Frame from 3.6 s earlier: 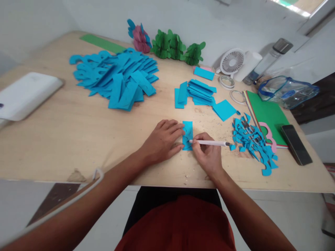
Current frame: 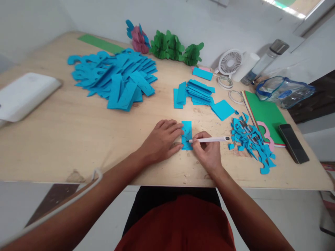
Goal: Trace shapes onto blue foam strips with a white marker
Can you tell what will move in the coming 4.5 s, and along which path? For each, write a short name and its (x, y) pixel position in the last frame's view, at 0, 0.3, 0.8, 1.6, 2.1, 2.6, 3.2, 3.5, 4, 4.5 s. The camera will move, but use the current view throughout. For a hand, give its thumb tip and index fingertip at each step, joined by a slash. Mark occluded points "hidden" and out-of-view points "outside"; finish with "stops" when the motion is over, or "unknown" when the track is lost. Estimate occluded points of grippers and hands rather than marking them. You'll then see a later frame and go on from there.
white marker pen: (209, 139) (209, 140) (207, 140) (205, 141) (200, 145) (198, 148) (199, 147) (207, 134) (203, 129) (201, 129)
right hand: (194, 140)/(193, 142) (194, 140)/(193, 141) (192, 139)/(191, 140) (191, 138)/(188, 138) (191, 138)/(186, 132) (190, 139)/(185, 134) (190, 139)/(186, 134) (194, 130)/(190, 128) (189, 128)/(189, 129) (188, 128)/(187, 129)

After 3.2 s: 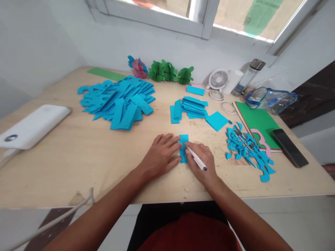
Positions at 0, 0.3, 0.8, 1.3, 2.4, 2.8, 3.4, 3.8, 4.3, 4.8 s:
white marker pen: (196, 158) (203, 145) (199, 140) (197, 141) (196, 141) (196, 142) (198, 141) stops
right hand: (188, 152)/(183, 147) (190, 143)/(186, 141) (186, 141)/(186, 142) (185, 141)/(185, 142) (185, 141)/(184, 143) (185, 141)/(184, 142) (186, 142)/(186, 143) (187, 142)/(187, 143) stops

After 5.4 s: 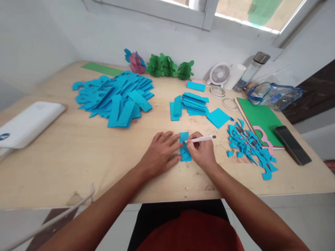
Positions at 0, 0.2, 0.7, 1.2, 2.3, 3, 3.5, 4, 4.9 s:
left hand: (179, 155)/(183, 147) (179, 156)/(183, 147) (179, 155)/(182, 148) (178, 155)/(183, 147) (181, 156)/(180, 158) stops

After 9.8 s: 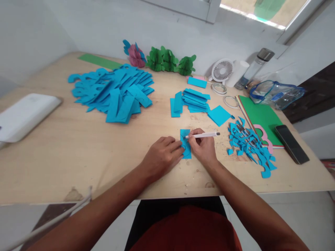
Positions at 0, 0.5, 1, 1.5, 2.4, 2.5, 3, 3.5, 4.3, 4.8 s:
white marker pen: (203, 135) (203, 135) (203, 135) (200, 136) (202, 135) (203, 135) (201, 138) (196, 141) (197, 142) (203, 139)
left hand: (183, 152)/(182, 153) (183, 152)/(181, 154) (183, 152)/(182, 153) (183, 152)/(183, 152) (183, 152)/(183, 152) (182, 152)/(182, 153) (180, 149)/(179, 150) (176, 146)/(180, 145) (179, 145)/(181, 147) (175, 139)/(177, 139)
right hand: (190, 136)/(189, 138) (190, 137)/(189, 139) (190, 138)/(189, 140) (187, 138)/(186, 140) (189, 136)/(187, 138) (189, 134)/(188, 136) (191, 132)/(188, 127) (190, 135)/(186, 129) (189, 137)/(186, 130) (195, 134)/(193, 129)

